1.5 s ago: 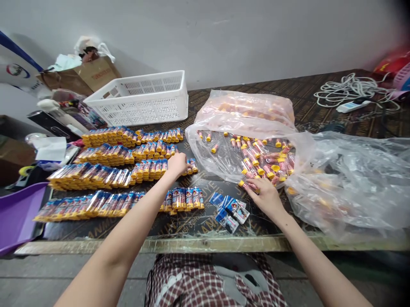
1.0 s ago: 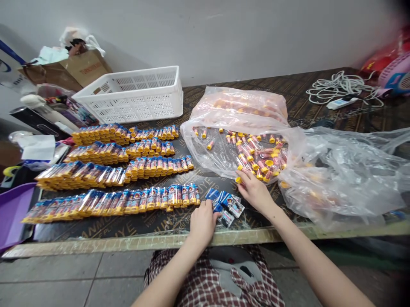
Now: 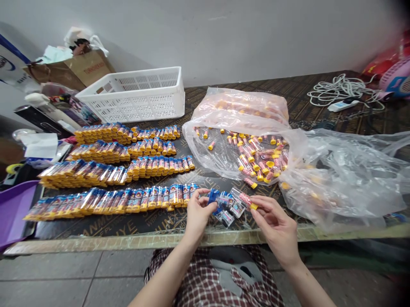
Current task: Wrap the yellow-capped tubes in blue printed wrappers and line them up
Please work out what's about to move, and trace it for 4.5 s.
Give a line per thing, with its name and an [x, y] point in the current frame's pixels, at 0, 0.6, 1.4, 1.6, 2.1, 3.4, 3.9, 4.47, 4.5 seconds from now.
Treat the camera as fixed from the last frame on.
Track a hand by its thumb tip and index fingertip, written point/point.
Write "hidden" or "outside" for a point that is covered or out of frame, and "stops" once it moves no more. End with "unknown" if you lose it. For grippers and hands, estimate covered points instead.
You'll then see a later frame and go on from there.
yellow-capped pink tube: [245, 200] [240, 204] [233, 218] [235, 221] [236, 219] hidden hidden hidden hidden
blue printed wrapper: [212, 200] [214, 195] [231, 212] [234, 218] [235, 217] hidden hidden hidden hidden
yellow-capped pink tube: [250, 182] [250, 182] [250, 182] [250, 182] [250, 182] [248, 177] [250, 183] [246, 196] [246, 196]
left hand: [218, 202]/[212, 196] [208, 189]/[207, 193] [236, 212]/[236, 214] [239, 216]/[239, 217] [240, 216]/[238, 219] [220, 209]/[216, 207] [217, 211]/[217, 215] [219, 207]/[216, 203] [219, 206]/[216, 200]
right hand: [255, 210]/[250, 203] [249, 218]/[244, 207] [240, 228]/[240, 196] [243, 235]/[236, 199] [241, 234]/[239, 197] [243, 176]/[244, 176] [252, 186]/[250, 180] [255, 204]/[251, 195] [255, 205]/[251, 196]

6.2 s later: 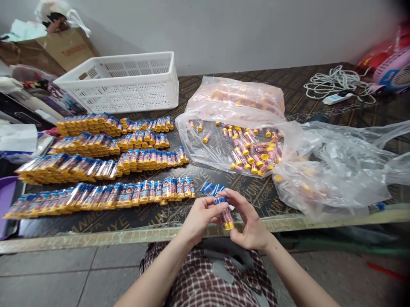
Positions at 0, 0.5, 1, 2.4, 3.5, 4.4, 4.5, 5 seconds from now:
yellow-capped pink tube: [225, 216] [223, 211] [168, 153] hidden hidden hidden hidden hidden
blue printed wrapper: [224, 211] [222, 207] [168, 151] hidden hidden hidden hidden hidden
yellow-capped pink tube: hidden hidden [237, 168] [245, 187] [233, 192] [227, 210] stops
blue printed wrapper: hidden hidden hidden [211, 199] [210, 185] [225, 202] [226, 206] [226, 206]
left hand: [229, 204]/[229, 207] [226, 202]/[227, 204] [184, 149]/[174, 147] [211, 202]/[211, 206] [204, 180]/[203, 185] [229, 200]/[229, 204] [231, 203]/[230, 205] [232, 203]/[230, 205]
right hand: [235, 228]/[226, 193] [231, 225]/[227, 188] [233, 171]/[233, 161] [245, 190]/[242, 185] [241, 206]/[238, 196] [233, 221]/[229, 188] stops

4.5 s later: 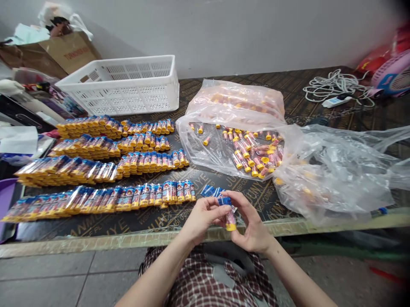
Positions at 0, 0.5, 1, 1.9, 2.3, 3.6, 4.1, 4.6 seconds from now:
yellow-capped pink tube: [228, 215] [228, 213] [167, 155] hidden hidden hidden hidden hidden
blue printed wrapper: [227, 211] [227, 210] [167, 154] hidden hidden hidden hidden hidden
yellow-capped pink tube: hidden hidden hidden [247, 174] [253, 175] [242, 193] [234, 200] [219, 206]
blue printed wrapper: hidden hidden hidden [212, 202] [212, 206] [208, 195] [209, 191] [210, 195]
left hand: [233, 207]/[231, 209] [233, 207]/[231, 209] [178, 151]/[170, 148] [211, 208]/[211, 208] [216, 207]/[214, 208] [213, 198]/[212, 197] [201, 182]/[200, 188] [211, 190]/[207, 188]
right hand: [235, 228]/[228, 194] [233, 228]/[230, 192] [231, 161]/[232, 157] [241, 182]/[239, 171] [250, 178]/[246, 168] [247, 202]/[247, 195] [242, 214]/[239, 203] [232, 217]/[222, 206]

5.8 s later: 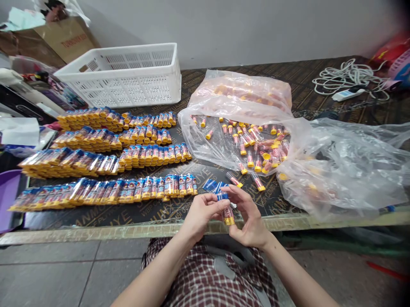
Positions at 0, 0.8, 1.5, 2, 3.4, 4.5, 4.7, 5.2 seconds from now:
yellow-capped pink tube: [226, 210] [162, 148] hidden hidden hidden hidden hidden hidden
blue printed wrapper: [225, 206] [162, 146] hidden hidden hidden hidden hidden hidden
yellow-capped pink tube: [234, 180] [234, 180] [239, 177] [243, 186] [228, 209] [174, 148] hidden hidden
blue printed wrapper: hidden hidden [214, 197] [210, 187] [226, 204] [174, 146] hidden hidden
left hand: [230, 202]/[227, 205] [176, 141]/[164, 139] [213, 203]/[212, 203] [215, 187]/[210, 185] [233, 201]/[230, 205] [184, 142]/[176, 137] [186, 141]/[176, 138] [215, 202]/[213, 200]
right hand: [232, 223]/[230, 189] [237, 198]/[245, 173] [238, 180]/[235, 174] [249, 196]/[246, 188] [233, 220]/[230, 188] [239, 200]/[249, 173] [246, 194]/[253, 172] [257, 185]/[256, 175]

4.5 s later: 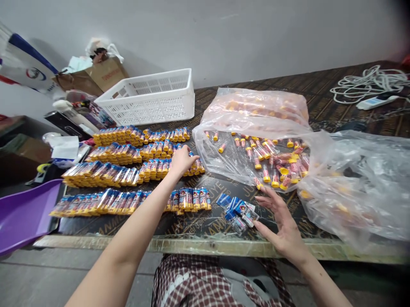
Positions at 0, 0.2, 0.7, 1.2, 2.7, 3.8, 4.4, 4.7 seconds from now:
yellow-capped pink tube: [260, 186] [260, 186] [277, 200] [274, 202] [274, 198] [238, 221] [244, 229] [243, 226]
blue printed wrapper: hidden hidden [229, 214] [230, 212] [225, 201] [234, 213] [241, 223] [241, 222]
left hand: [198, 156]/[191, 152] [201, 156]/[191, 152] [230, 219]/[228, 216] [226, 217]/[229, 221] [217, 193]/[218, 203] [240, 209]/[241, 212] [247, 218]/[246, 219] [247, 217]/[246, 216]
right hand: [256, 219]/[266, 190] [264, 214]/[271, 190] [277, 203]/[274, 191] [275, 205]/[272, 198] [268, 204]/[269, 192] [250, 232]/[249, 203] [254, 243]/[243, 206] [252, 243]/[244, 204]

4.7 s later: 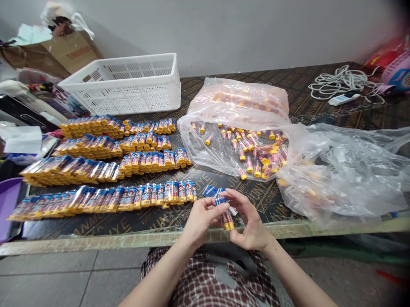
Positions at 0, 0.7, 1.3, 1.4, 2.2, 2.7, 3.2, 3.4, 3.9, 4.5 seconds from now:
yellow-capped pink tube: [226, 215] [169, 155] hidden hidden hidden hidden hidden hidden hidden hidden
blue printed wrapper: [224, 211] [169, 153] hidden hidden hidden hidden hidden hidden hidden hidden
yellow-capped pink tube: [242, 173] [243, 177] [252, 184] [250, 186] [240, 204] [226, 209] [226, 215] [229, 218] [232, 219] [227, 214]
blue printed wrapper: hidden hidden [214, 202] [214, 201] [214, 195] [213, 196] [220, 202] [226, 211] [230, 215] [226, 211]
left hand: [229, 205]/[229, 205] [180, 146]/[170, 144] [216, 207]/[212, 206] [213, 205]/[212, 207] [209, 186]/[207, 190] [206, 186]/[204, 191] [232, 209]/[229, 204] [238, 216]/[235, 217] [234, 210]/[235, 207] [230, 205]/[228, 204]
right hand: [234, 229]/[227, 193] [244, 181]/[239, 171] [254, 189]/[249, 181] [253, 190]/[249, 182] [247, 215]/[243, 203] [237, 221]/[230, 208] [235, 222]/[235, 193] [237, 229]/[232, 194] [239, 233]/[231, 197] [231, 227]/[233, 189]

